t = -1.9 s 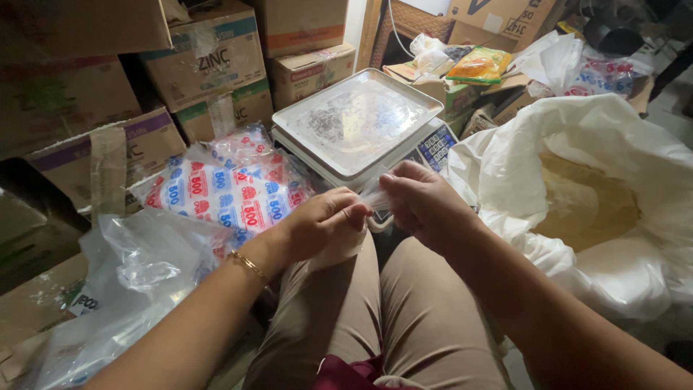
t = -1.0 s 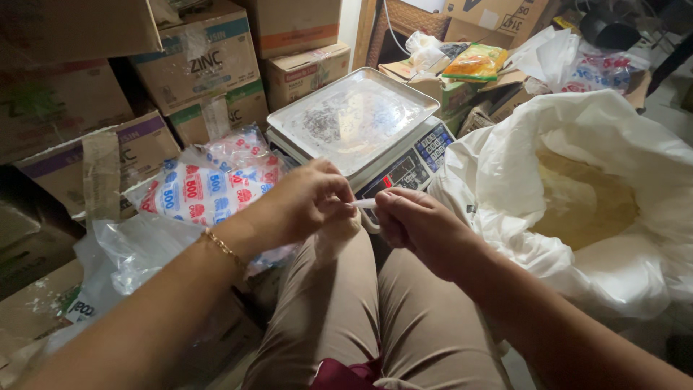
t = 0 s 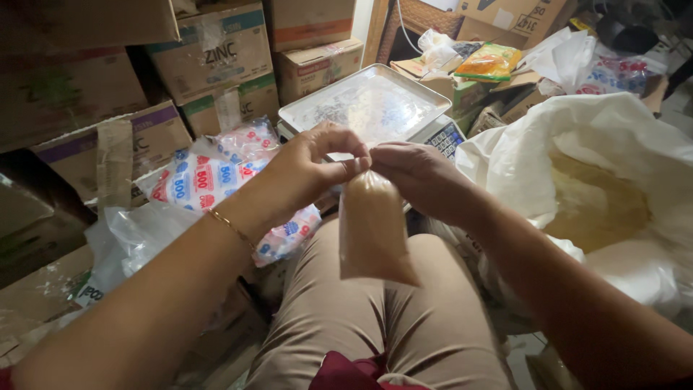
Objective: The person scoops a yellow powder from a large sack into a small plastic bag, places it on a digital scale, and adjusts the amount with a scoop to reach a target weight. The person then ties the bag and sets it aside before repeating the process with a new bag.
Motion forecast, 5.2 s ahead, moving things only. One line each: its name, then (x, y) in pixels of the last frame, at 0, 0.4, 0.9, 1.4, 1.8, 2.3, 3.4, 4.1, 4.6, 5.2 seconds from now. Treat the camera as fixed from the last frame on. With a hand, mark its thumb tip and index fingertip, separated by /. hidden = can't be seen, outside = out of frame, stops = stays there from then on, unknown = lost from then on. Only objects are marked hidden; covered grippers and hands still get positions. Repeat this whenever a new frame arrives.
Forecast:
small plastic bag of yellow powder: (374, 227) (350, 235) (346, 247) (343, 238) (347, 239) (346, 242) (351, 243) (348, 239) (356, 240) (362, 246)
left hand: (366, 165)/(362, 159) (343, 183)/(349, 187) (342, 200)/(343, 203) (344, 195)/(350, 194) (353, 197)/(353, 197) (353, 206)/(356, 185) (348, 195)/(348, 188) (348, 204)/(358, 204) (370, 214)/(353, 199) (366, 213)/(357, 206)
right hand: (372, 173)/(369, 173) (367, 204)/(361, 194) (357, 199)/(358, 197) (350, 198)/(355, 186) (359, 197)/(364, 188) (363, 204)/(359, 198) (356, 203)/(364, 193) (358, 191)/(356, 206) (363, 190)/(360, 203) (376, 195)/(374, 207)

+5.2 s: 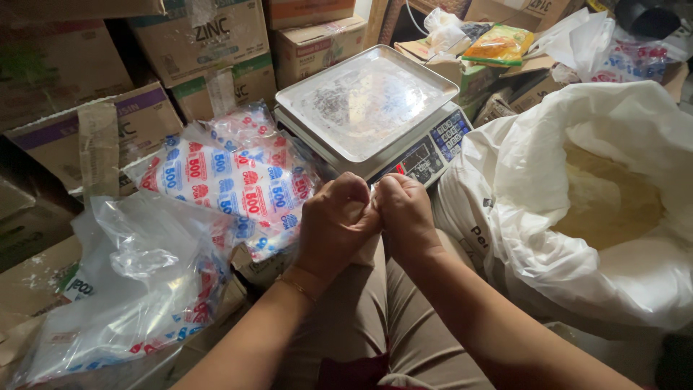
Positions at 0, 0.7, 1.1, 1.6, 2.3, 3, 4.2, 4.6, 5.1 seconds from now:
small plastic bag of yellow powder: (366, 238) (356, 216) (421, 222) (518, 268) (647, 364) outside hidden hidden hidden
left hand: (372, 205)/(363, 196) (379, 241)/(345, 190) (414, 207)/(410, 188) (506, 229)/(502, 226) (609, 325)/(604, 322) (606, 353)/(600, 348) (306, 221)/(317, 198) (273, 250)/(276, 198) (270, 214)/(269, 189)
right hand: (382, 184)/(380, 197) (403, 175)/(380, 188) (442, 209)/(406, 199) (549, 250)/(508, 240) (684, 375)/(632, 353) outside (464, 242)/(452, 261) (398, 224)/(389, 244) (356, 219)/(350, 240)

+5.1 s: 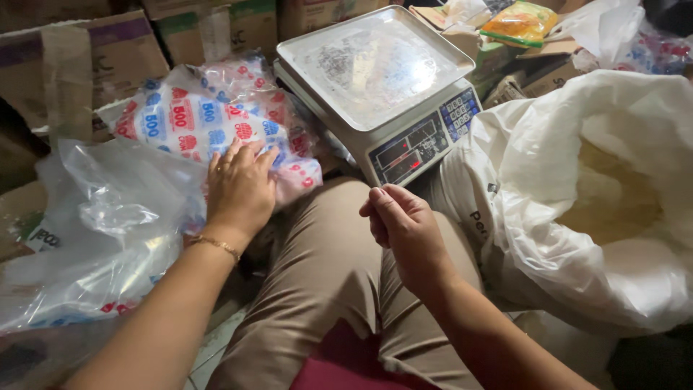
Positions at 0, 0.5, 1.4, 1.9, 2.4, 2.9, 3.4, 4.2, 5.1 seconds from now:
large clear empty plastic bag: hidden hidden hidden hidden (122, 225) (138, 223) (138, 191) (83, 16) (377, 174)
crumpled clear plastic bag: (108, 222) (108, 222) (18, 180) outside (3, 237) (3, 237) hidden hidden hidden
left hand: (275, 177)/(276, 150) (255, 227)/(235, 179) outside/(20, 215) (30, 265)/(31, 238) (182, 199)/(158, 168) (186, 184)/(174, 186) (151, 116)/(140, 125) outside (290, 167)/(278, 166)
right hand: (375, 192)/(366, 213) (357, 187)/(349, 211) (352, 193)/(344, 216) (353, 197)/(344, 217) (351, 196)/(344, 218) (356, 198)/(347, 218) (361, 195)/(352, 215) (363, 202)/(357, 196) (477, 104)/(462, 121)

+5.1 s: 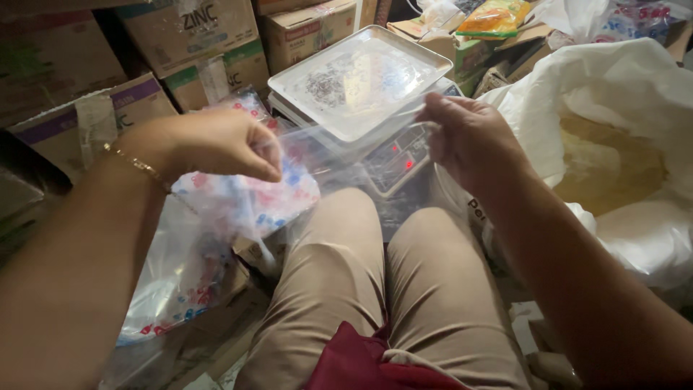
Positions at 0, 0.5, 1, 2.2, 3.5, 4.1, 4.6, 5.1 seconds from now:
large clear empty plastic bag: (352, 173) (345, 145) (413, 128) (493, 168) (460, 167) (484, 136) (461, 100) (375, 99)
left hand: (278, 180)/(269, 181) (213, 123)/(221, 128) (290, 117)/(291, 120) (514, 109)/(505, 123) (457, 131)/(476, 102) (495, 186)/(517, 128) (505, 202)/(538, 131) (328, 149)/(338, 156)
right hand: (438, 97)/(428, 115) (486, 105)/(480, 116) (568, 88)/(568, 86) (495, 80)/(495, 97) (474, 120)/(471, 116) (468, 132)/(454, 128) (473, 104)/(473, 93) (473, 67)/(410, 73)

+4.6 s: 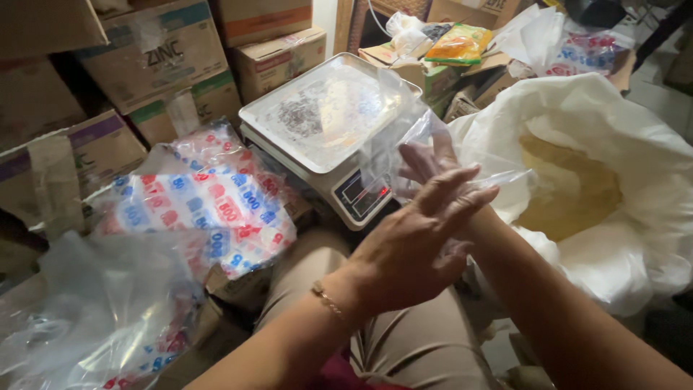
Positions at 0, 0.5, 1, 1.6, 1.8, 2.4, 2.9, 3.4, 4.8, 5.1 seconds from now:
large clear empty plastic bag: (417, 146) (327, 147) (304, 153) (299, 150) (251, 188) (72, 264) (66, 267) (70, 268) (45, 295) (23, 308)
red and blue '500' printed bag pack: (195, 208) (195, 208) (195, 208) (195, 208) (195, 208) (195, 208) (195, 208) (195, 208) (154, 142) (112, 110)
left hand: (463, 248)/(488, 181) (291, 192)/(304, 193) (247, 187)/(253, 175) (224, 180)/(235, 170) (170, 203)/(168, 188) outside (123, 270)/(127, 272) (184, 291)/(127, 241) (156, 230)/(137, 219) (211, 249)/(170, 213)
right hand: (432, 143)/(433, 128) (425, 117)/(369, 115) (410, 128)/(354, 133) (406, 134)/(350, 148) (368, 158)/(329, 157) (325, 187)/(296, 190) (317, 200)/(294, 203) (259, 240)/(248, 222) (219, 87)/(212, 89) (178, 44)/(178, 62)

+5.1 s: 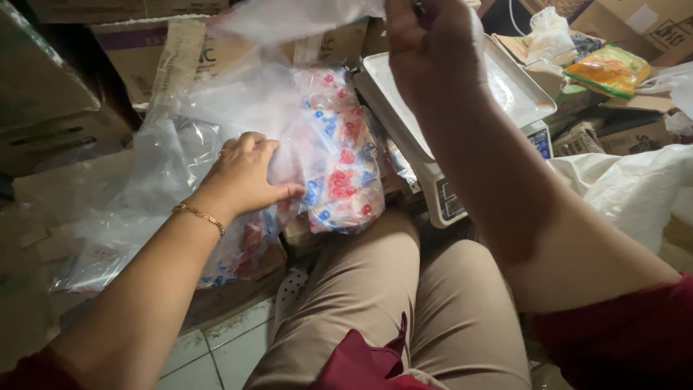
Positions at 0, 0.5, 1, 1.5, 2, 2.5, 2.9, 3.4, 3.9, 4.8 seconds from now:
red and blue '500' printed bag pack: (303, 16) (276, 117) (264, 103) stops
crinkled red and blue printed plastic wrapper: (338, 163) (338, 163) (332, 179) (325, 112) (320, 141) (332, 156) (324, 123) (372, 197) (357, 172) (335, 208)
flat white bag pack with '5' print: hidden hidden hidden hidden hidden (328, 185) (296, 180) (315, 136) (316, 140) (317, 143)
left hand: (300, 192)/(272, 140) (303, 225)/(282, 156) (274, 157)/(270, 151) (253, 90)/(254, 89) (264, 106)/(269, 97) (280, 143)/(302, 129) (258, 126)/(286, 112) (271, 144)/(292, 131) (286, 174)/(293, 139) (229, 157)/(235, 100)
right hand: outside (352, 132)/(344, 128) (330, 215)/(316, 200) (367, 183)/(366, 174) (311, 204)/(301, 193) (298, 194)/(286, 185) (324, 144)/(315, 136) (392, 90)/(384, 47) unknown

